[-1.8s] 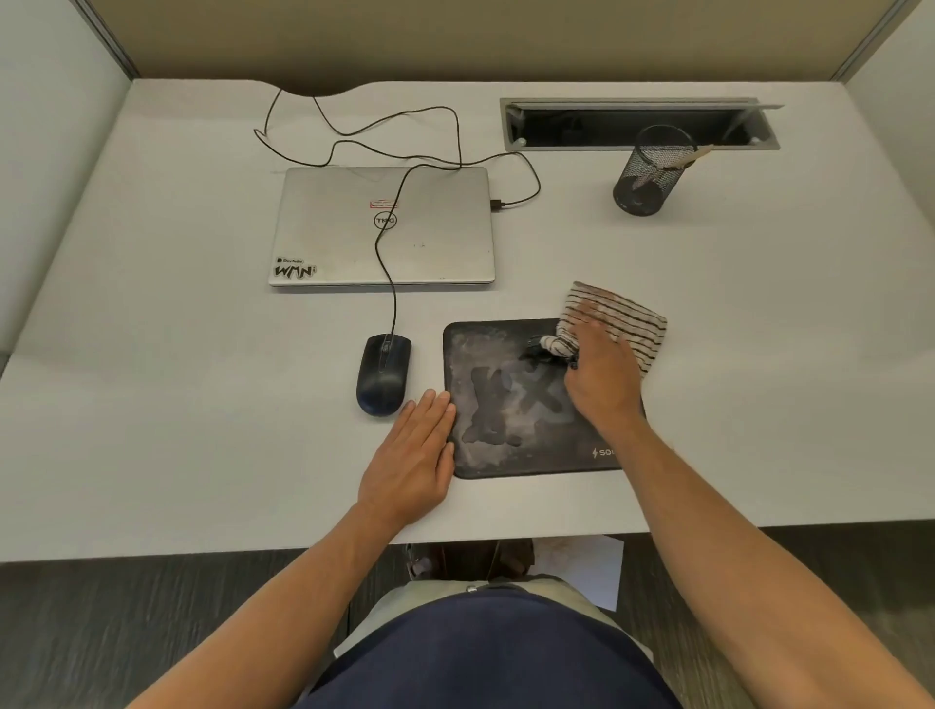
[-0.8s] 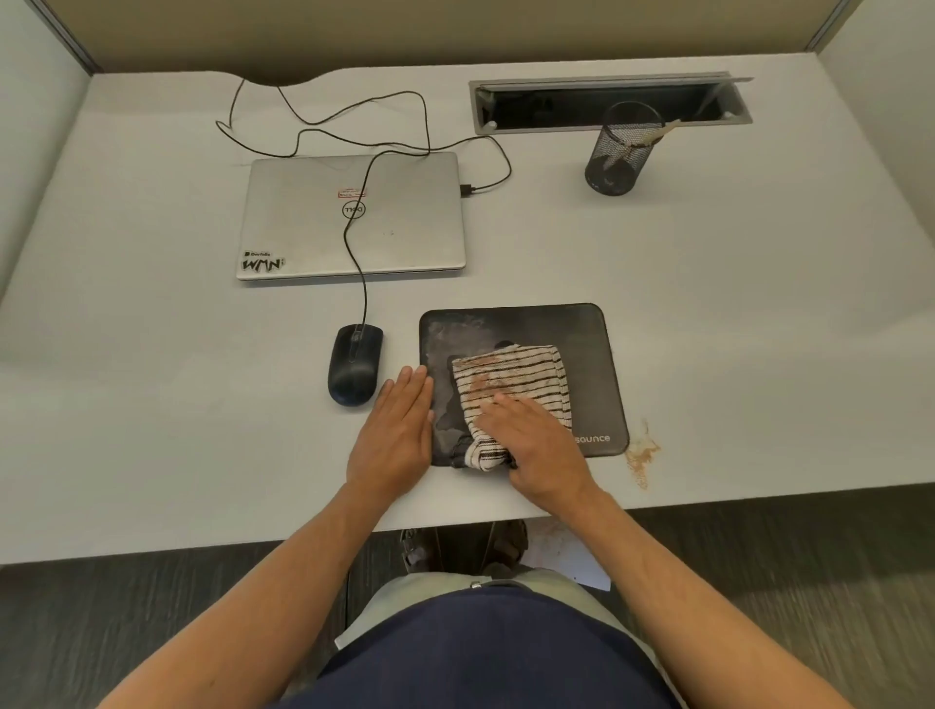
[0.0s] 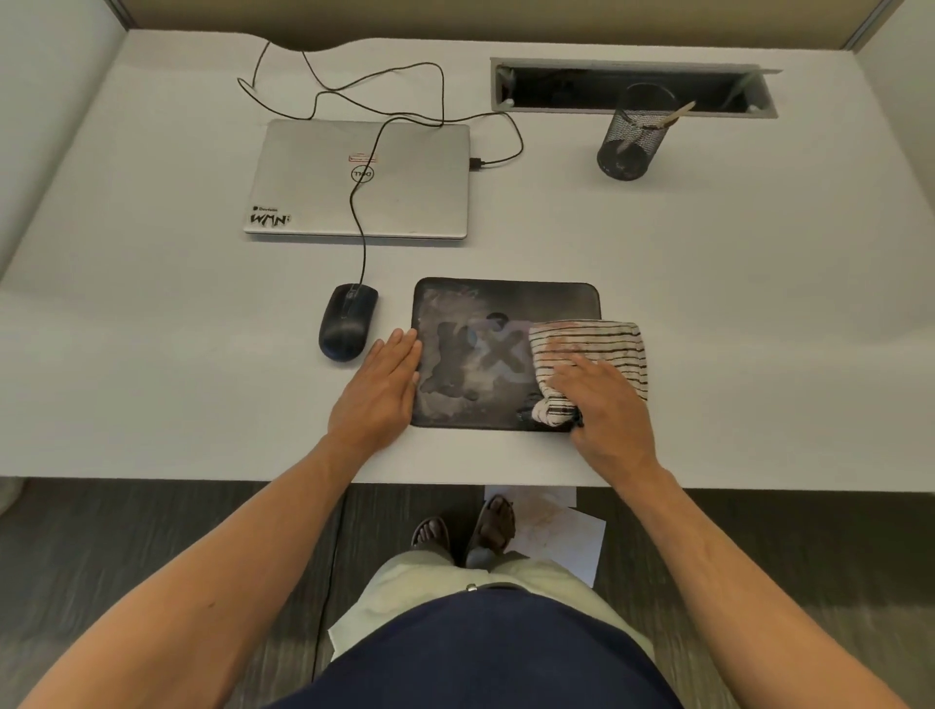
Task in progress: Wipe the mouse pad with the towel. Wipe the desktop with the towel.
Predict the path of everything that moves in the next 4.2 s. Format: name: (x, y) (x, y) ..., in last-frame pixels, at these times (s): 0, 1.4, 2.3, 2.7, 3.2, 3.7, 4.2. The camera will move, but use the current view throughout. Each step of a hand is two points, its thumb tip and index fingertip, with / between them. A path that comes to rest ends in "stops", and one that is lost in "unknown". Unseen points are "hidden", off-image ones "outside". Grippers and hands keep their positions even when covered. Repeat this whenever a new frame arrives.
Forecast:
striped towel: (589, 367) (707, 283) (702, 293) (716, 295) stops
black mouse pad: (507, 354) (507, 354) (507, 354) (507, 354) (507, 355) (509, 354) (559, 293)
left hand: (415, 372)/(414, 336) (416, 374)/(417, 336) (420, 370)/(415, 338) (421, 371)/(413, 347) (427, 345)/(405, 315) (422, 332)/(416, 320) (475, 267)/(468, 260)
right hand: (583, 422)/(555, 379) (742, 302)/(726, 271) (720, 362)/(698, 308) (610, 346)/(616, 330) (585, 355)/(601, 356) (596, 351)/(601, 361) (648, 273)/(649, 281)

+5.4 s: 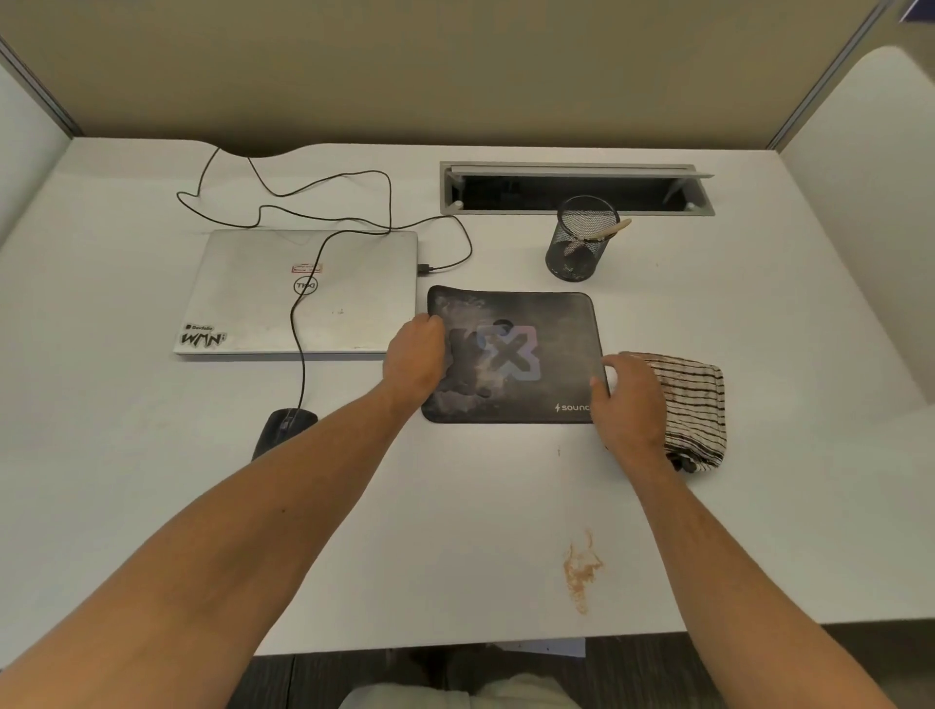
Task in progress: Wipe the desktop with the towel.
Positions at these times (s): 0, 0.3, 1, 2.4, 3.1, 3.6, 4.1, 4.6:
striped towel: (681, 406) (672, 406) (669, 403) (297, 509) (256, 439) (317, 464) (462, 544) (467, 519)
black wired mouse: (283, 433) (283, 433) (283, 433) (210, 460) (156, 454) (206, 464) (257, 462) (252, 465)
left hand: (440, 344)/(433, 344) (440, 349)/(436, 343) (416, 409)/(415, 388) (208, 501)/(162, 466) (151, 491)/(96, 466) (206, 499)/(163, 468) (268, 498)/(223, 462) (344, 521)/(348, 483)
right hand: (598, 377)/(605, 361) (620, 433)/(639, 418) (664, 466)/(669, 423) (261, 576)/(248, 515) (226, 475)/(206, 437) (268, 504)/(278, 459) (420, 591)/(419, 535) (432, 565)/(420, 513)

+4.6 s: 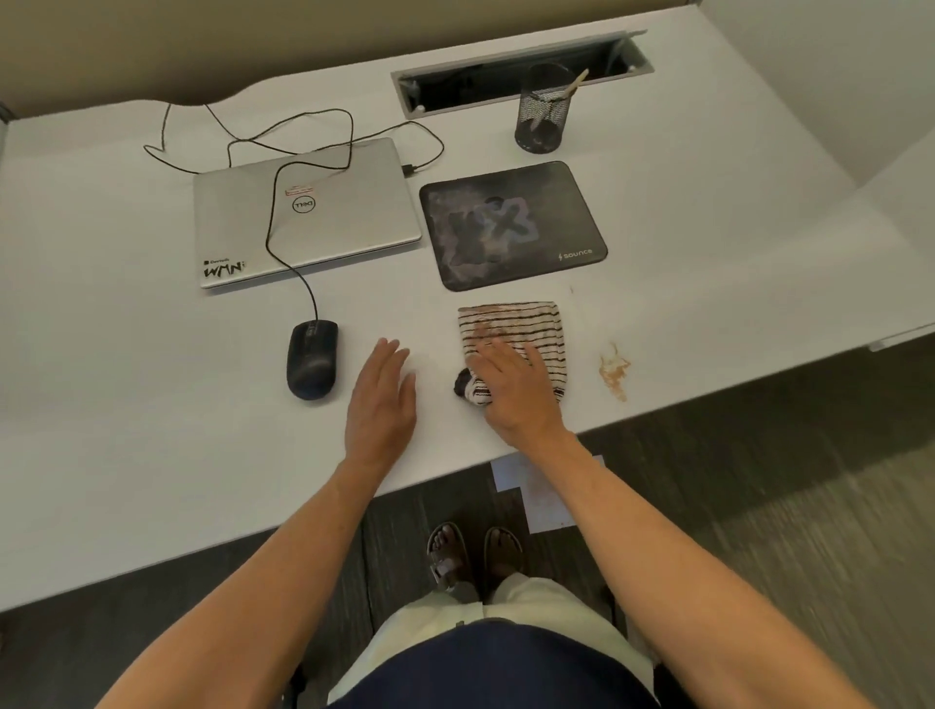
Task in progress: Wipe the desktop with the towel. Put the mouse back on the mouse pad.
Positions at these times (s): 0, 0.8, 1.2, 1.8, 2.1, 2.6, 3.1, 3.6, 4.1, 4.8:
striped towel: (513, 348) (616, 349) (632, 356) (667, 387) (652, 364) (668, 335) (693, 230) stops
black wired mouse: (311, 360) (311, 360) (311, 360) (311, 360) (311, 360) (311, 360) (311, 360) (311, 360) (321, 347) (473, 226)
left hand: (410, 377)/(402, 349) (453, 378)/(439, 350) (457, 379)/(444, 350) (457, 378)/(441, 347) (457, 377)/(442, 346) (457, 375)/(440, 343) (460, 374)/(432, 344) (398, 356)/(373, 331) (347, 360)/(285, 348) (500, 238)/(447, 218)
right hand: (493, 396)/(471, 359) (561, 369)/(570, 329) (585, 379)/(598, 331) (606, 393)/(628, 356) (604, 377)/(626, 329) (650, 376)/(632, 329) (701, 269)/(665, 242) (618, 297)/(614, 249) (573, 285)/(586, 258) (581, 276)/(586, 252)

